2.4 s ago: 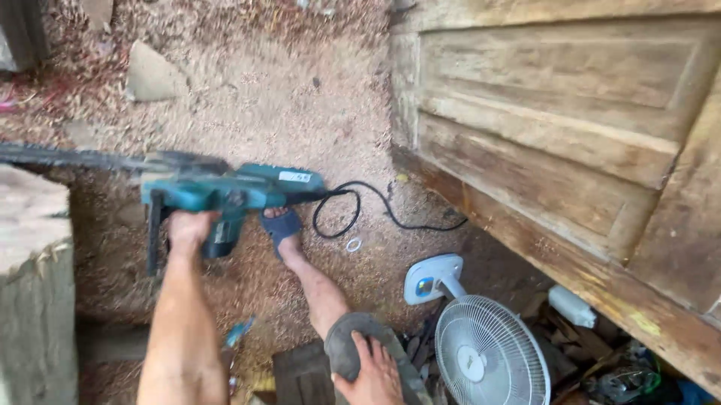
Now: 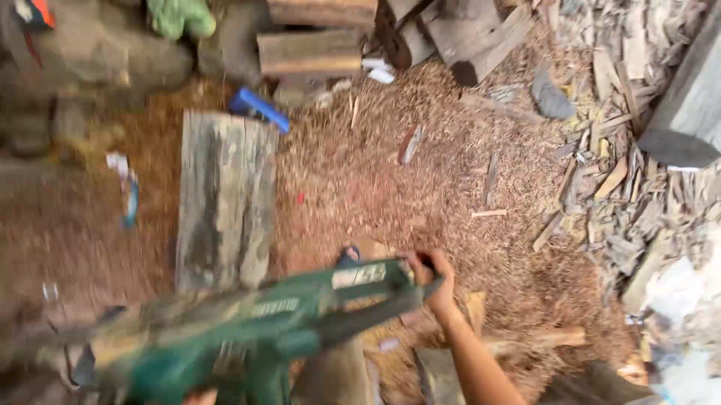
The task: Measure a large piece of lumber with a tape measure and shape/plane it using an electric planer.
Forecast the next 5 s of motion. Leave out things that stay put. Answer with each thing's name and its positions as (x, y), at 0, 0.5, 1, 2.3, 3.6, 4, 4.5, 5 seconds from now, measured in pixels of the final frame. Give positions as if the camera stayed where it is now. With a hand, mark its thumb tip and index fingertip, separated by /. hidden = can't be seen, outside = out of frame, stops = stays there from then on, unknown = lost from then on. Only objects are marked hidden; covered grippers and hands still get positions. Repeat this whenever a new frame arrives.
teal electric chainsaw: (225, 337) (286, 258) (265, 233) (429, 134) (412, 136) stops
large gray timber beam: (228, 202) (228, 202) (228, 202) (228, 202) (270, 242) (271, 247) stops
right hand: (417, 251)/(421, 244) (488, 267)/(486, 270) (454, 153)/(454, 154) (438, 132)/(429, 136) (216, 79)/(230, 56) (221, 67)/(234, 46) (227, 61)/(233, 39) (254, 80)/(256, 58)

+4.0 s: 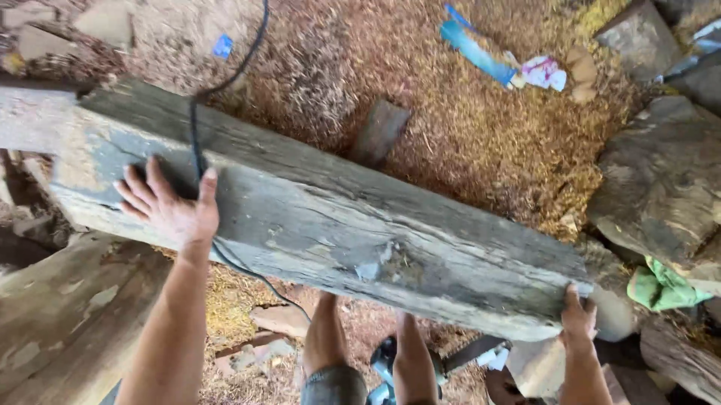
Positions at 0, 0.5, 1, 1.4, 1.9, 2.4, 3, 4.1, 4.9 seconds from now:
large gray timber beam: (327, 225) (322, 230) (325, 233) (318, 215) (374, 207) (390, 159) (441, 207) (453, 237) (457, 233)
blue plastic oil bottle: (528, 308) (528, 308) (528, 308) (528, 308) (528, 308) (528, 308) (528, 308) (520, 285) (497, 323)
left hand: (215, 174)/(146, 161) (213, 180)/(146, 168) (194, 177)/(130, 164) (151, 169)/(108, 150) (411, 302)/(407, 261) (353, 296)/(380, 271) (456, 326)/(476, 311) (525, 344)/(548, 333) (526, 343)/(552, 333)
right hand: (573, 288)/(579, 290) (573, 292)/(587, 297) (550, 328)/(567, 331) (548, 303)/(560, 313) (539, 317)/(556, 317) outside outside (479, 284)/(491, 286) (448, 317)/(456, 310)

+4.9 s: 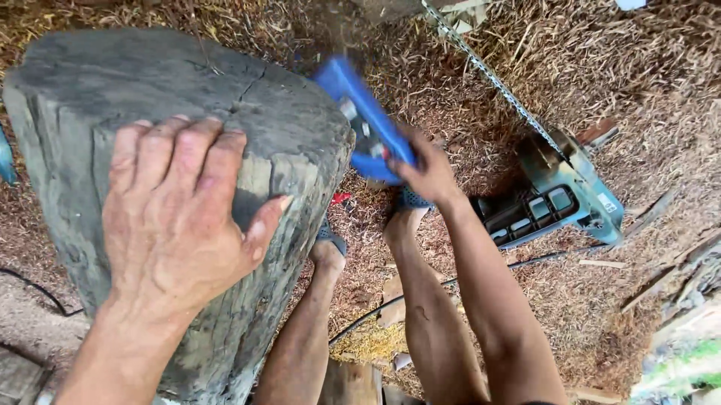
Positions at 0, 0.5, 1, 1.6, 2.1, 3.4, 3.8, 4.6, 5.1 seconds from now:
large gray timber beam: (186, 202) (184, 212) (184, 208) (209, 223) (237, 207) (231, 239) (232, 276) (240, 276) (240, 276)
blue plastic oil bottle: (363, 121) (361, 136) (366, 190) (361, 213) (367, 208) hidden hidden hidden hidden
left hand: (277, 204)/(233, 132) (283, 211)/(239, 144) (286, 205)/(243, 136) (291, 200)/(232, 145) (279, 215)/(230, 151) (119, 287)/outside (174, 284)/(82, 271) (371, 390)/(364, 382) outside/(381, 401)
right hand: (392, 164)/(402, 124) (355, 143)/(349, 109) (379, 206)/(383, 173) (363, 209)/(368, 189) (380, 189)/(375, 190) (372, 175)/(377, 161) (278, 118)/(276, 113) unknown

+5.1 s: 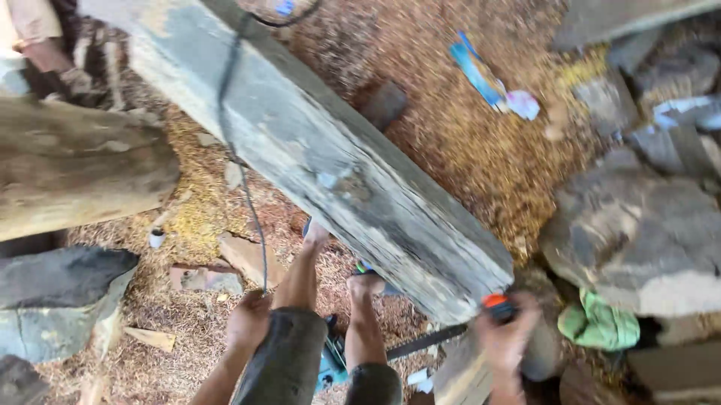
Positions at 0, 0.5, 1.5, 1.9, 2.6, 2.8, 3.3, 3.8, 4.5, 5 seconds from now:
orange and black tape measure: (499, 307) (325, 291) (395, 371) (447, 367) (387, 239) (388, 243) (493, 313) (499, 309) (495, 302) (491, 297)
black power cord: (223, 113) (223, 113) (223, 113) (240, 97) (243, 125) (262, 137) (242, 147) stops
left hand: (271, 301)/(265, 291) (324, 286)/(330, 279) (204, 162)/(208, 166) (250, 115)/(240, 117) (248, 149)/(246, 156) (267, 163)/(264, 168) (281, 199)/(270, 169) (372, 306)/(371, 286) (458, 282)/(442, 289) (417, 293)/(406, 294)
right hand: (483, 311)/(513, 296) (316, 284)/(343, 252) (389, 349)/(393, 353) (441, 345)/(444, 354) (378, 224)/(381, 232) (381, 228)/(386, 239) (484, 304)/(486, 305) (492, 301)/(489, 306) (489, 296)/(489, 299) (487, 290)/(487, 293)

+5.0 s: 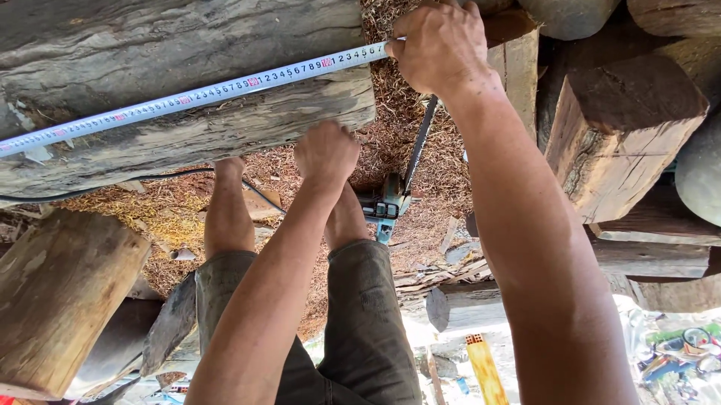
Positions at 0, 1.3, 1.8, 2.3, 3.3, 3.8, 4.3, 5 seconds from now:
orange and black tape measure: (406, 48) (404, 286) (308, 254) (368, 264) (377, 200) hidden hidden hidden
left hand: (345, 130)/(336, 145) (46, 216)/(75, 232) outside outside (262, 101)/(286, 82) (253, 222)/(255, 211) (272, 235)/(271, 222) (226, 234)/(216, 214)
right hand: (389, 48)/(398, 48) (408, 298)/(419, 288) (338, 275)/(345, 257) (363, 268)/(365, 261) (355, 189)/(387, 144) unknown

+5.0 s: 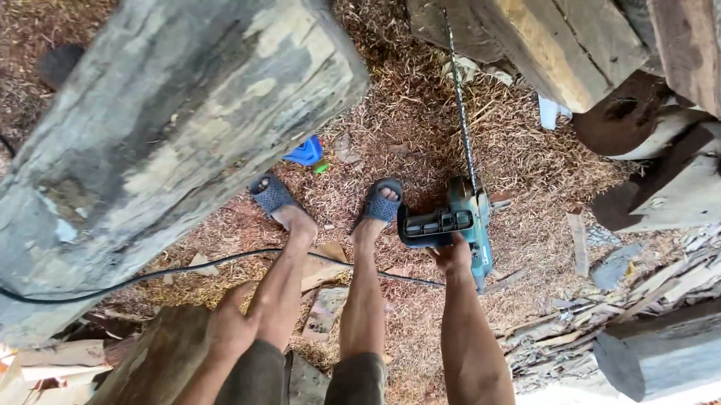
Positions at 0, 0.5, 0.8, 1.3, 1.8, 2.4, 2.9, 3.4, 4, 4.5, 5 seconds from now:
teal electric chainsaw: (464, 219) (443, 248) (402, 276) (359, 208) (342, 165) (336, 154) (336, 155) (344, 163) (353, 170) (354, 170) (355, 177)
left hand: (265, 298)/(254, 280) (474, 348)/(458, 314) (435, 303)/(402, 267) (391, 247)/(333, 212) (370, 205)/(328, 200) (366, 190)/(328, 197) (366, 190)/(326, 198) (371, 196)/(330, 206) (377, 199)/(340, 215) (381, 198)/(343, 214) (384, 206)/(344, 184)
right hand: (451, 230)/(444, 226) (428, 270)/(425, 263) (368, 357)/(365, 335) (408, 311)/(432, 267) (394, 262)/(407, 249) (392, 251)/(405, 239) (391, 254)/(401, 244) (396, 259)/(408, 247) (404, 259)/(415, 250) stops

